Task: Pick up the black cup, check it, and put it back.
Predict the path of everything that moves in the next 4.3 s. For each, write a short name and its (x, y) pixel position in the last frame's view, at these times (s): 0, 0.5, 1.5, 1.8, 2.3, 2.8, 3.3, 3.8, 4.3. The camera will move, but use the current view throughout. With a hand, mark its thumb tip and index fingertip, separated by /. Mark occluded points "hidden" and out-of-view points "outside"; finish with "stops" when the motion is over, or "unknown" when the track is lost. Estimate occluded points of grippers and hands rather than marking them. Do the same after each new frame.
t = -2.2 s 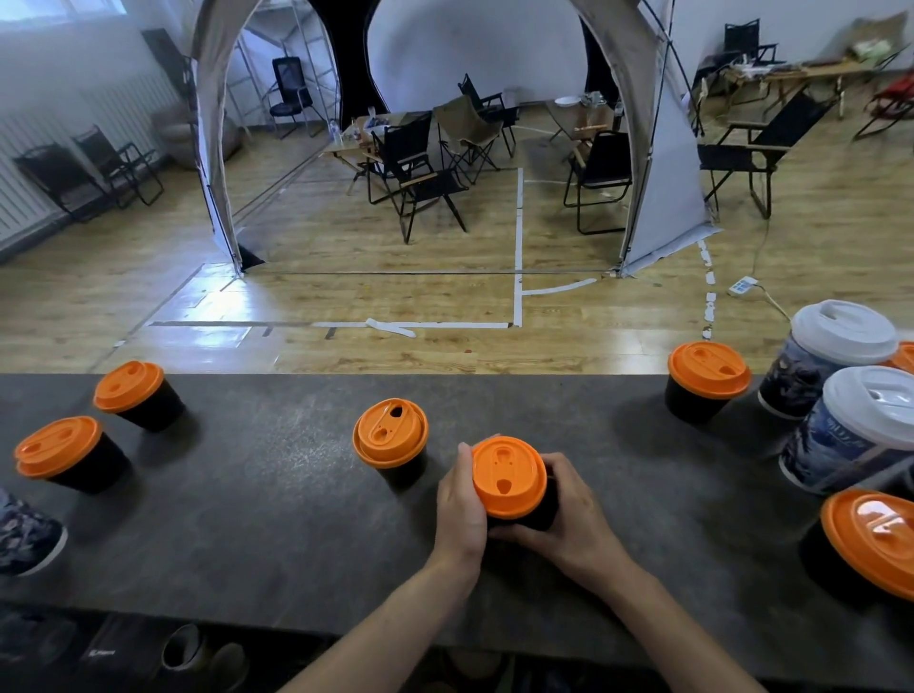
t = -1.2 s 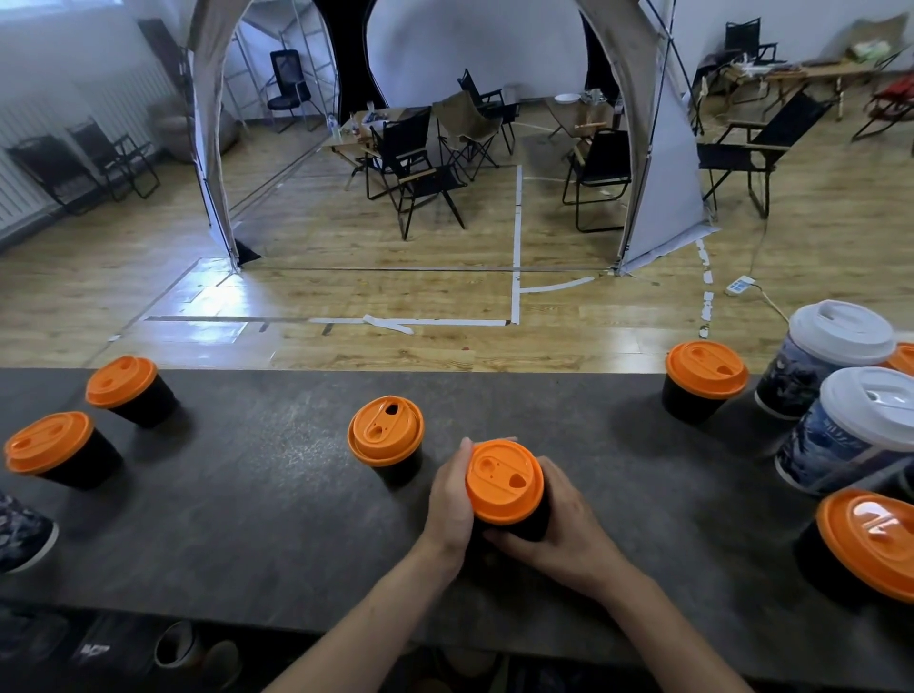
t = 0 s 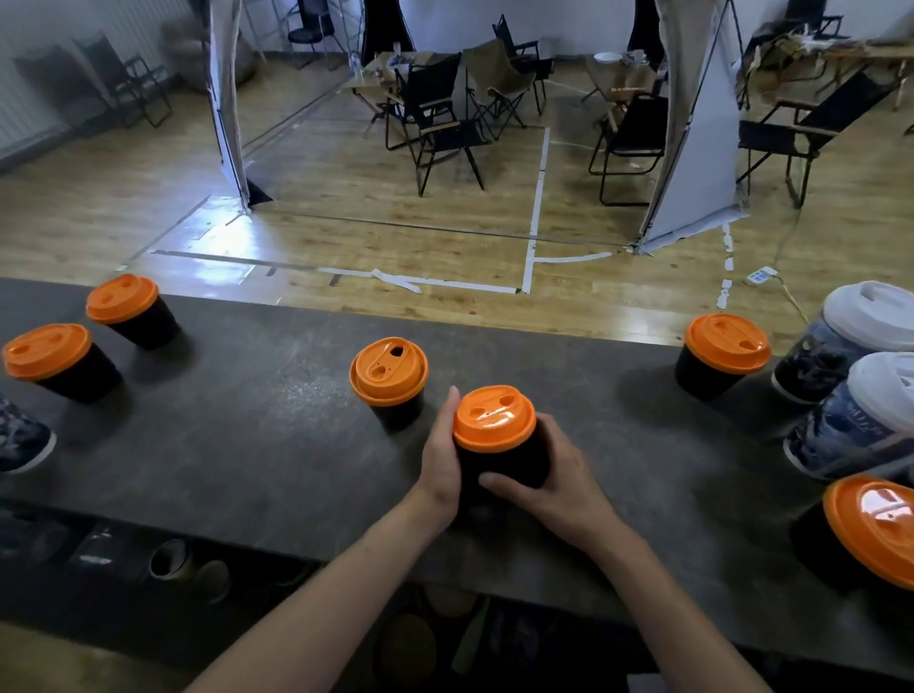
black cup with orange lid: (500, 436) (517, 422) (505, 428) stops
left hand: (454, 392)/(501, 409) (450, 379)/(484, 390) (478, 398)/(493, 397) (486, 400)/(493, 388) (491, 402)/(495, 397) (488, 393)/(492, 382) (487, 394)/(491, 391) (493, 402)/(492, 384) (488, 396)/(490, 385)
right hand: (482, 478)/(507, 416) (500, 466)/(532, 407) (495, 465)/(524, 397) (492, 469)/(522, 402) (507, 454)/(529, 401) (513, 448)/(529, 403) (501, 456)/(525, 404) (503, 456)/(524, 411) (503, 454)/(523, 411)

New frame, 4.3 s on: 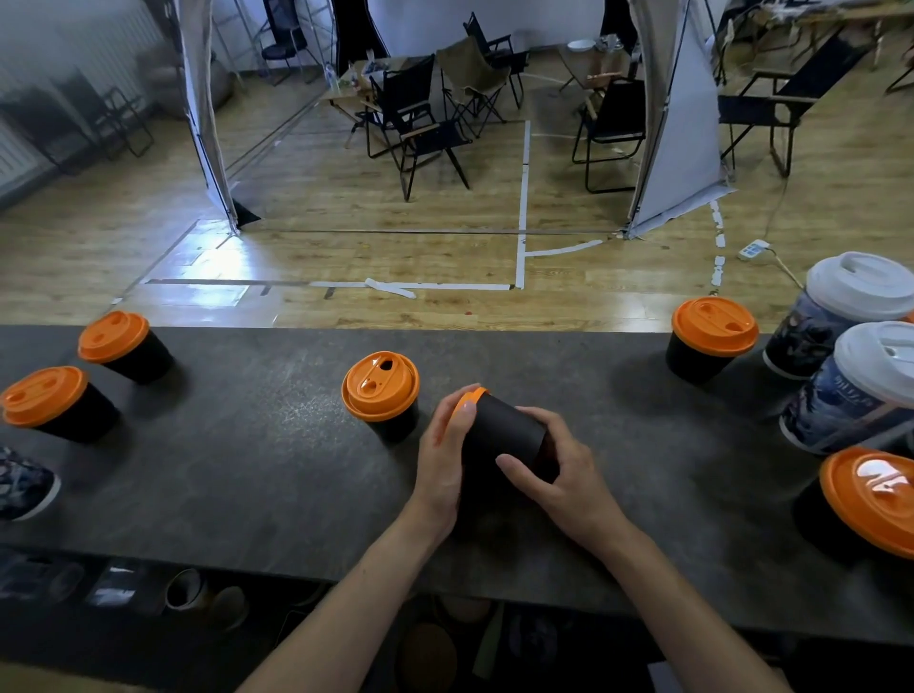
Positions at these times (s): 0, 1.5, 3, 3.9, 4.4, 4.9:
black cup with orange lid: (501, 430) (503, 434) (508, 415) (367, 304) (182, 370) (186, 351)
left hand: (478, 403)/(481, 390) (485, 407)/(482, 385) (447, 396)/(513, 398) (404, 310)/(329, 272) (218, 355)/(146, 361) (215, 368)/(159, 381)
right hand: (498, 459)/(515, 414) (492, 474)/(513, 413) (495, 441)/(525, 370) (421, 446)/(469, 356) (363, 445)/(387, 373) (375, 446)/(390, 388)

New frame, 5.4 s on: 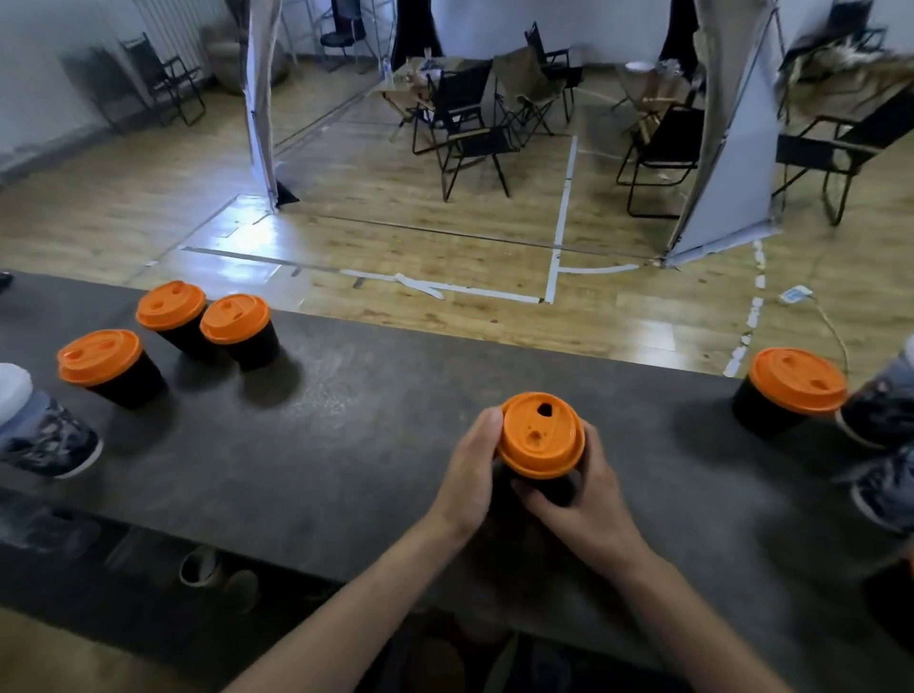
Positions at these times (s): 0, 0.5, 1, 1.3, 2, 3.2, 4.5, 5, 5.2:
glossy black cup with open orange lid: (541, 447) (574, 471) (578, 473) (571, 472) (574, 470) (577, 472) stops
left hand: (497, 415)/(530, 417) (527, 427)/(564, 430) (530, 427)/(565, 437) (514, 430)/(556, 440) (517, 418)/(564, 445) (523, 418)/(566, 438) (527, 409)/(570, 420) (526, 423)/(567, 430) (529, 412)/(569, 420)
right hand: (510, 488)/(546, 416) (534, 513)/(573, 440) (538, 514)/(582, 440) (529, 510)/(565, 435) (526, 509)/(564, 435) (529, 511)/(563, 436) (536, 507)/(567, 431) (531, 511)/(568, 434) (530, 512)/(562, 430)

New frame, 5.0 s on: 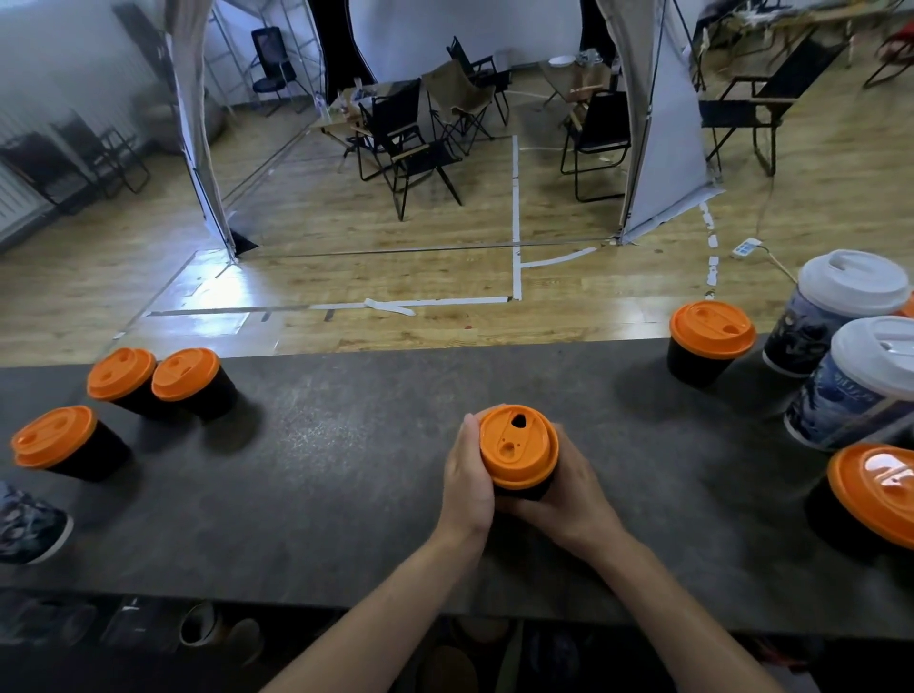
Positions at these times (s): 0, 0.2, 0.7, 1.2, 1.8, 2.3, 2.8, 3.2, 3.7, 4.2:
glossy black cup with open orange lid: (518, 451) (517, 455) (514, 457) (518, 452) (516, 455) (517, 456) (515, 456) (512, 454) (507, 454) (490, 424)
left hand: (470, 418)/(511, 417) (471, 407)/(512, 408) (462, 421)/(503, 425) (473, 416)/(507, 411) (473, 412)/(510, 408) (470, 419)/(510, 415) (473, 412)/(507, 404) (468, 408)/(507, 404) (465, 408)/(500, 403) (489, 400)/(484, 380)
right hand: (485, 499)/(511, 421) (487, 501)/(508, 418) (483, 504)/(508, 422) (491, 501)/(511, 425) (481, 503)/(504, 422) (486, 503)/(510, 424) (490, 503)/(506, 423) (486, 499)/(505, 424) (482, 501)/(503, 423) (502, 448)/(502, 443)

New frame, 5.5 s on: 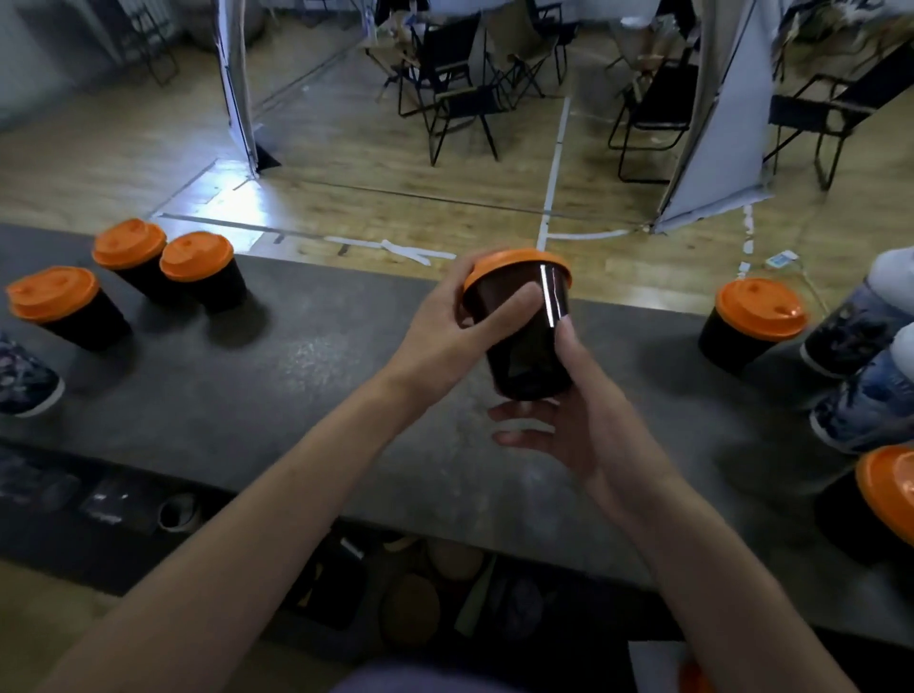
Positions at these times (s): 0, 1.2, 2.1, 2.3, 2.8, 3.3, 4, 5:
glossy black cup with open orange lid: (521, 321) (549, 327) (543, 333) (543, 319) (560, 316) (572, 311) (560, 323) (550, 330)
left hand: (528, 291)/(517, 265) (558, 315)/(552, 272) (536, 319)/(540, 260) (546, 300)/(537, 225) (553, 303)/(554, 247) (561, 314)/(564, 255) (568, 321)/(563, 252) (455, 303)/(548, 335)
right hand: (571, 319)/(497, 342) (612, 312)/(505, 359) (596, 319)/(488, 372) (613, 294)/(525, 334) (614, 302)/(539, 334) (623, 313)/(518, 348) (604, 322)/(579, 341) (523, 348)/(580, 282)

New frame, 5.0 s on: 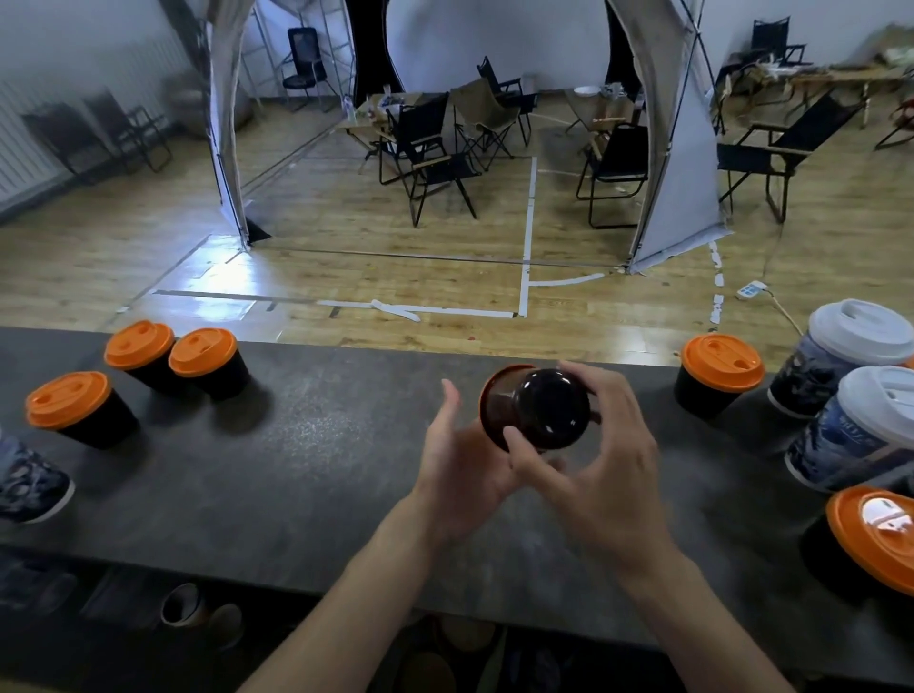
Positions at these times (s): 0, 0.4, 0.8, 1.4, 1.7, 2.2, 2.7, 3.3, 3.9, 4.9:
glossy black cup with open orange lid: (534, 407) (452, 430) (221, 433) (151, 412) stops
black cup with orange lid: (717, 373) (717, 373) (717, 373) (717, 373) (717, 373) (717, 373) (717, 373) (595, 408) (538, 456) (528, 453)
left hand: (447, 384)/(535, 405) (479, 465)/(417, 388) (267, 443)/(201, 420) (192, 421)/(108, 424) (218, 466)/(176, 458) (408, 454)/(391, 427) (729, 406)/(722, 318) (611, 439)/(608, 369) (500, 426)/(522, 408) (488, 417)/(522, 437)
right hand: (511, 431)/(555, 367) (453, 488)/(483, 426) (343, 494)/(340, 443) (370, 467)/(355, 432) (380, 445)/(375, 415) (555, 442)/(558, 414) (731, 451)/(758, 413) (661, 448)/(674, 400) (508, 492)/(549, 430) (500, 493)/(537, 428)

